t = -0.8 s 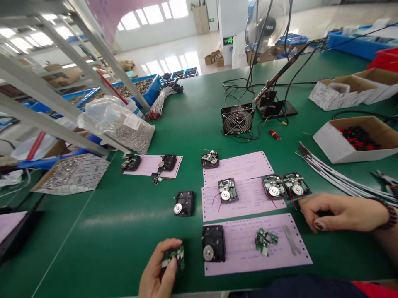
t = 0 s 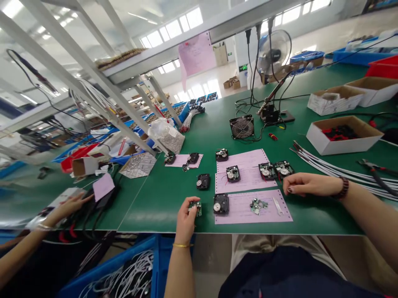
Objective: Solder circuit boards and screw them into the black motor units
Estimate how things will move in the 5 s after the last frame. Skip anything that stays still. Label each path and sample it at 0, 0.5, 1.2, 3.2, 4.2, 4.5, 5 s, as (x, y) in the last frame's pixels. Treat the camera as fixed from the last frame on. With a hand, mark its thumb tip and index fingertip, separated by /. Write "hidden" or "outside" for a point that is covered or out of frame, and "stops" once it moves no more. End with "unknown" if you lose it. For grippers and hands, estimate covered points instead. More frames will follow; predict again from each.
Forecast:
green circuit board with red wires: (195, 208) (194, 202) (289, 227) (315, 194) (203, 182) stops
left hand: (196, 205)/(199, 202) (195, 200)/(194, 195) (300, 236)/(283, 203) unknown
right hand: (287, 190)/(288, 196) (287, 189)/(289, 195) (298, 241)/(283, 212) (319, 200)/(316, 191) (205, 188)/(203, 181) (205, 191)/(202, 181) (212, 192)/(208, 182)

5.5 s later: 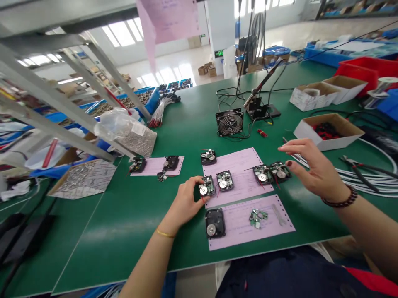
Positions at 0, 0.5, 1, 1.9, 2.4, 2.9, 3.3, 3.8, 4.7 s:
small green circuit board: (258, 218) (258, 218) (258, 218) (258, 218) (258, 218) (258, 218) (261, 217) (304, 213) (319, 206)
black and red soldering iron: (270, 74) (270, 74) (270, 74) (270, 74) (295, 94) (326, 119) (358, 144) (359, 178) outside
left hand: (205, 197)/(204, 184) (204, 196)/(192, 171) (206, 212)/(205, 195) (208, 235)/(209, 219) unknown
right hand: (288, 161)/(279, 151) (280, 184)/(273, 161) (269, 186)/(260, 169) (263, 170)/(258, 162) unknown

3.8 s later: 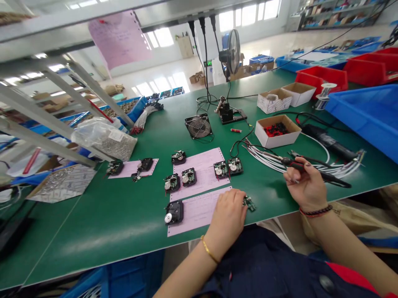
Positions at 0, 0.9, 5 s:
black and red soldering iron: (308, 171) (362, 138) hidden
left hand: (242, 206)/(244, 199) (254, 126)/(253, 130) unknown
right hand: (305, 163)/(298, 161) (382, 115)/(392, 113) unknown

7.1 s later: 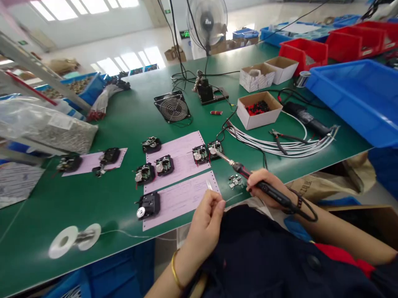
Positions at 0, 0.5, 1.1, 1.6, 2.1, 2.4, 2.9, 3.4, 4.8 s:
black and red soldering iron: (262, 185) (294, 173) (283, 180) (283, 180) (282, 180) (282, 180) (282, 180) (282, 180) hidden
left hand: (222, 200)/(223, 209) (223, 199)/(226, 204) (223, 196)/(225, 200) stops
right hand: (251, 188)/(249, 185) (286, 167)/(281, 171) (275, 174)/(272, 180) stops

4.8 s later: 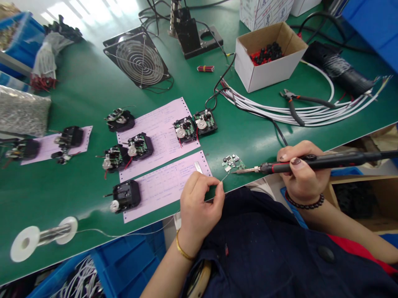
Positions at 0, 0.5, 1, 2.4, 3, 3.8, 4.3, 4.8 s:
black and red soldering iron: hidden (296, 165) hidden (296, 168) (297, 169) (303, 164) (315, 155) (329, 156)
left hand: (217, 183)/(220, 189) (219, 181)/(220, 188) (219, 182)/(221, 188) (220, 182)/(221, 188) (220, 182)/(221, 188) (218, 181)/(220, 186) (229, 194)/(237, 197) (234, 178)/(238, 181)

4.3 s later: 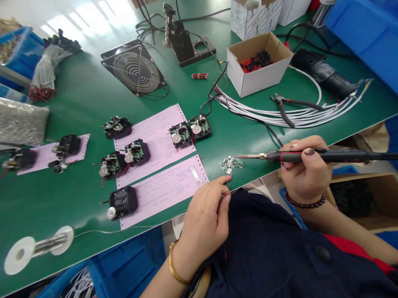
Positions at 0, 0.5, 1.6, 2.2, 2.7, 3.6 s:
black and red soldering iron: (303, 156) (317, 156) (310, 160) stops
left hand: (225, 197)/(232, 200) (229, 181)/(233, 184) (235, 176)/(238, 179) (236, 175)/(238, 178) stops
right hand: (304, 151)/(295, 154) (313, 150)/(307, 157) (302, 155)/(295, 159) (302, 154)/(296, 160) unknown

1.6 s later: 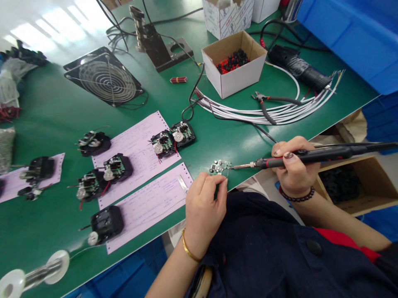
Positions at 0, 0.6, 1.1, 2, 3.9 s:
black and red soldering iron: (292, 159) (292, 159) (293, 159) (293, 159) (301, 149)
left hand: (223, 181)/(226, 184) (223, 180)/(226, 183) (223, 180)/(226, 183) (226, 179)/(228, 181) (196, 184)/(209, 175)

